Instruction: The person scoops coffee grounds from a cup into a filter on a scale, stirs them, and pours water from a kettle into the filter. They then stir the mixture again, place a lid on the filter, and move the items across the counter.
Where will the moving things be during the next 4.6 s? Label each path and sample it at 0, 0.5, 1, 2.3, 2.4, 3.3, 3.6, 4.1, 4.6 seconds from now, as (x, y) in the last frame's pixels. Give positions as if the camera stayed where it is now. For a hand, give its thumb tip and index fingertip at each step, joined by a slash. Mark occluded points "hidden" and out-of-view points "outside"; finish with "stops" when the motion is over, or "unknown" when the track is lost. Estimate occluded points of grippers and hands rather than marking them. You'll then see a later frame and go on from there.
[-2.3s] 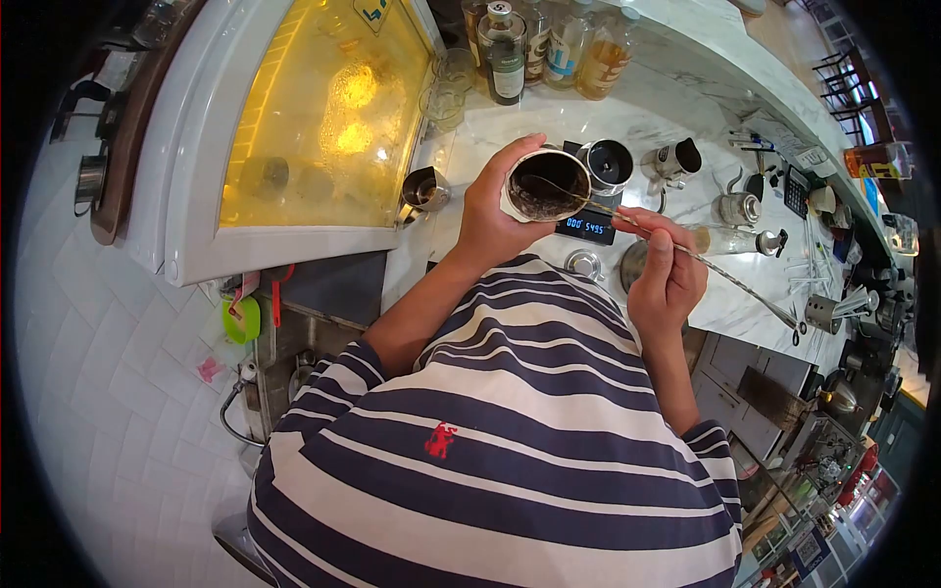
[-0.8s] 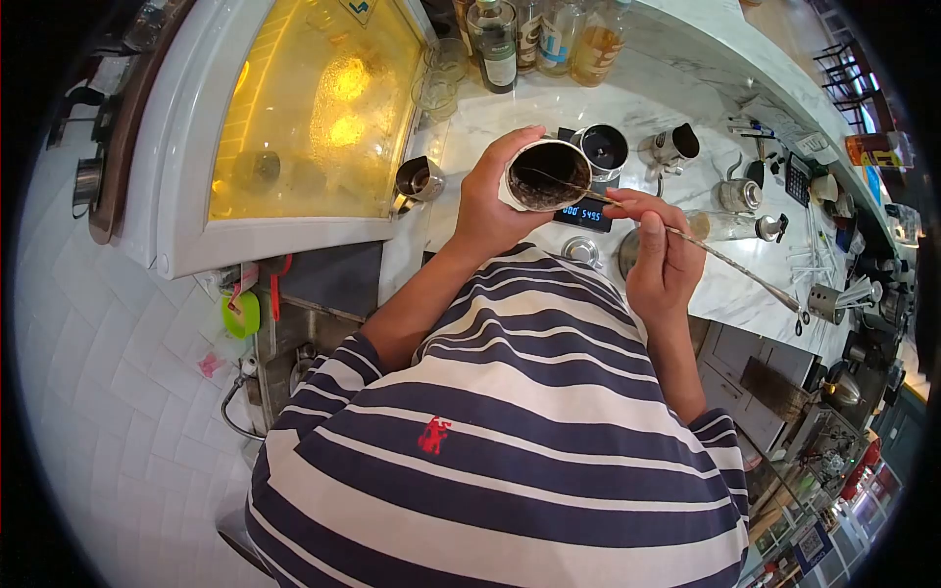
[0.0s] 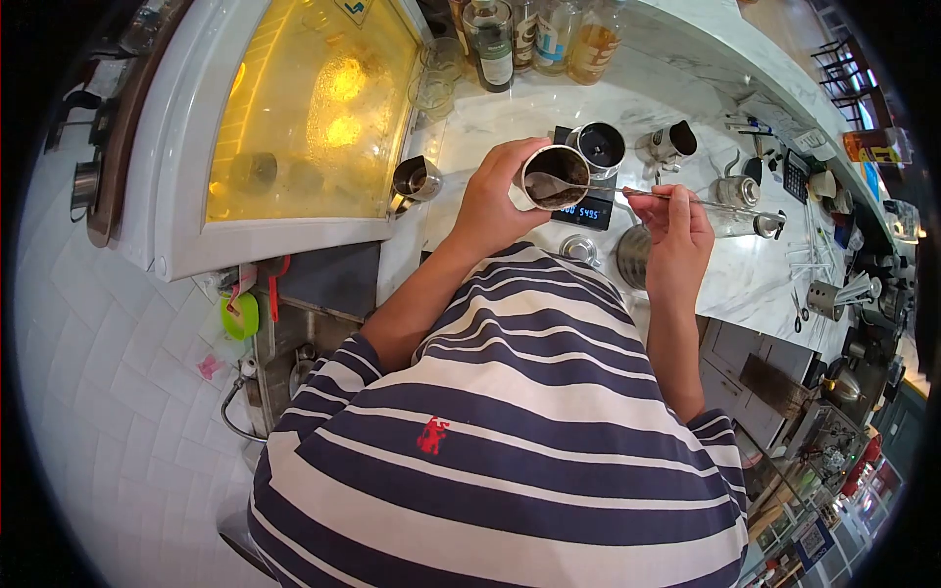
paper cup of coffee grounds: (551, 179) (547, 175) (509, 164) stops
long metal bar spoon: (654, 196) (683, 190) (678, 173) (670, 189) stops
left hand: (547, 208)/(548, 143) (545, 203)/(541, 143) (520, 185)/(496, 145) (508, 190)/(483, 161) (508, 190)/(483, 161) (508, 193)/(491, 161) stops
right hand: (681, 188)/(656, 187) (713, 192)/(690, 187) (688, 169)/(665, 163) (658, 178)/(648, 172) (648, 176)/(638, 170) (640, 167)/(633, 161) (648, 173)/(640, 165) (646, 169)/(640, 159) (649, 178)/(647, 167)

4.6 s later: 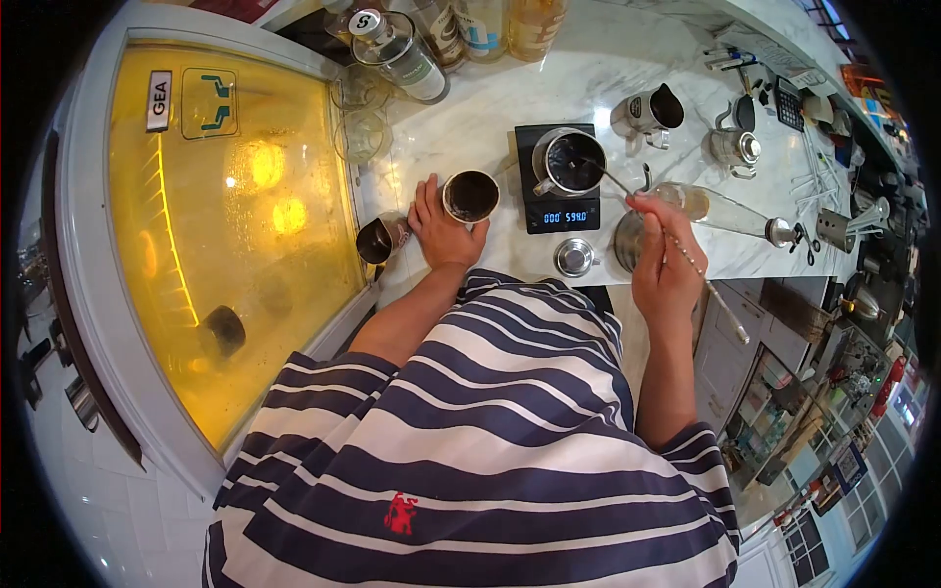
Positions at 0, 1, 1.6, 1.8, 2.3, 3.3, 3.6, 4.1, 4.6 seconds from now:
long metal bar spoon: (665, 232) (657, 226) (641, 242) (654, 234) (639, 245) (650, 240) stops
right hand: (642, 215)/(638, 201) (637, 212)/(628, 199) (620, 221)/(614, 206) (638, 220)/(633, 206) (628, 230)/(618, 216) (638, 231)/(628, 221) (635, 226)/(625, 215) (624, 232)/(615, 222) (634, 233)/(627, 221)

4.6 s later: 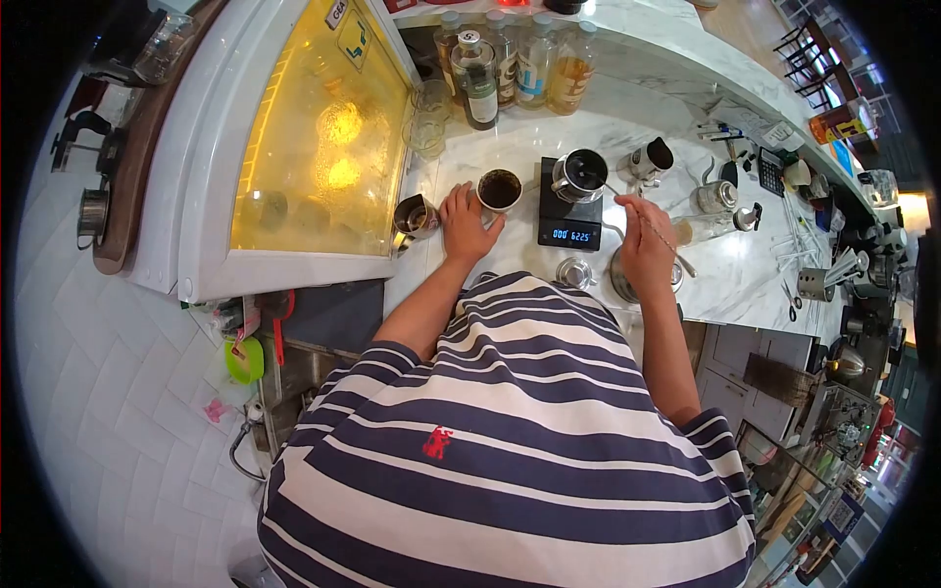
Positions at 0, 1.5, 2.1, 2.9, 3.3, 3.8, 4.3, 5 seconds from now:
paper cup of coffee grounds: (498, 191) (498, 191) (498, 191) (498, 191) (498, 191) (498, 192) (507, 220) (483, 306)
long metal bar spoon: (640, 215) (643, 206) (639, 206) (645, 209) (656, 209) (685, 209) (655, 223) (536, 264)
right hand: (627, 206)/(621, 199) (627, 196)/(622, 189) (623, 197)/(616, 189) (635, 202)/(627, 194) (640, 200)/(633, 194) (681, 202)/(665, 195) (660, 216)/(636, 212) (517, 281)/(515, 277)

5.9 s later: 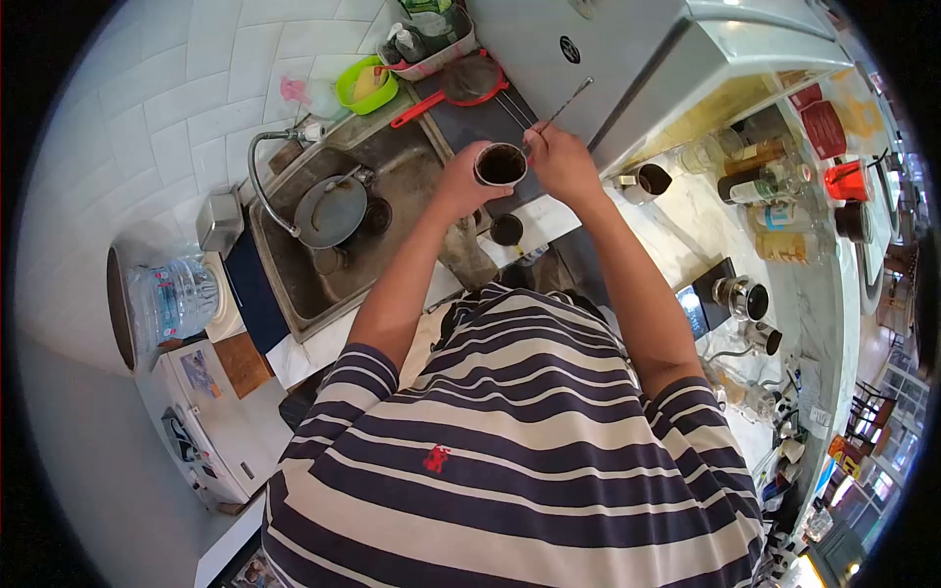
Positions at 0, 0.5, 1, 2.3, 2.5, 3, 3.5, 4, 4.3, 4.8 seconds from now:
left hand: (513, 192)/(497, 148) (515, 190)/(501, 147) (520, 182)/(504, 144) (523, 227)/(500, 186) (583, 269)/(580, 227) (661, 336)/(673, 307) (672, 325)/(684, 300) (668, 284)/(677, 263) (668, 278)/(680, 260) (664, 274)/(681, 253)
right hand: (528, 132)/(529, 138) (533, 131)/(537, 137) (535, 125)/(540, 131) (639, 273)/(639, 267) (681, 330)/(679, 321) (696, 423)/(708, 429) (697, 411)/(678, 417) (701, 409)/(680, 414) (702, 411)/(681, 416) (696, 423)/(678, 426)

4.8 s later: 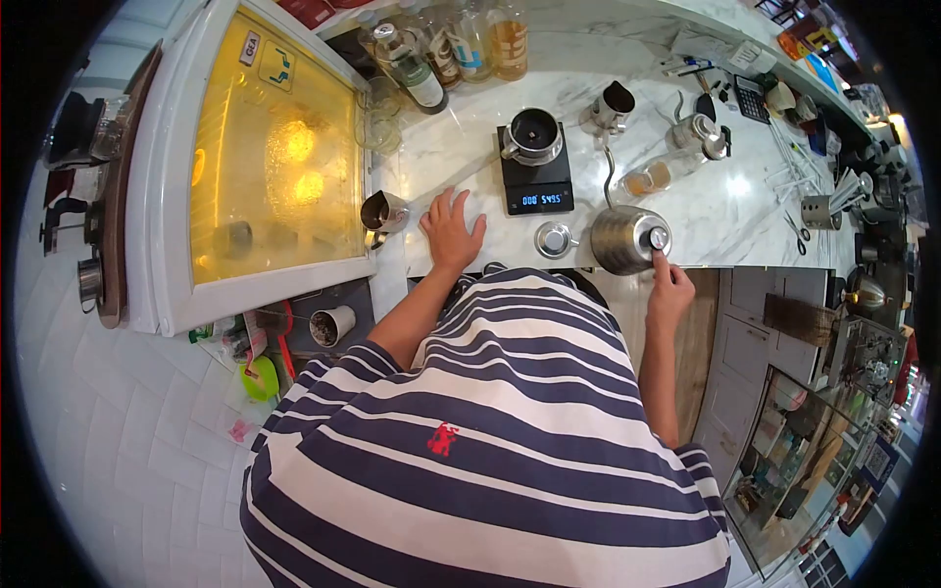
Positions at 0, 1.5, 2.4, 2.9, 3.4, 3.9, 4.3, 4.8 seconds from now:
steel gooseneck kettle: (629, 240) (618, 219) (616, 214) (615, 215) (614, 216) (617, 229) (607, 215) (623, 226)
right hand: (657, 251)/(652, 272) (658, 227)/(659, 252) (656, 217)/(660, 244) unknown

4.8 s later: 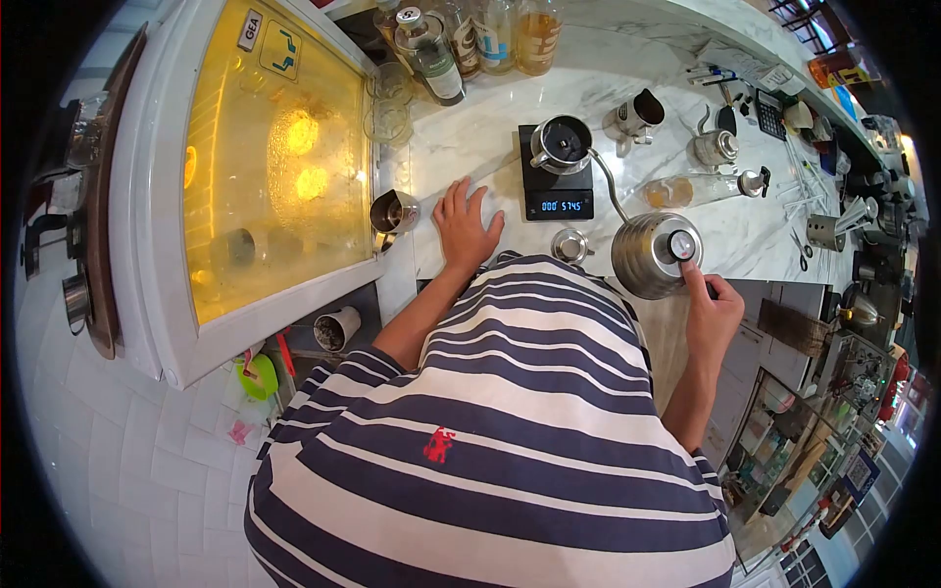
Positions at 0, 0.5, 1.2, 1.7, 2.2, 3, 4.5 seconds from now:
steel gooseneck kettle: (656, 256) (645, 240) (640, 246) (652, 252) (647, 243) (647, 246) (652, 256)
right hand: (688, 262)/(686, 283) (679, 242)/(680, 265) (674, 249)/(676, 271) (684, 254)/(685, 276) (682, 247)/(683, 270) (686, 249)/(680, 269) (682, 273)/(664, 286)

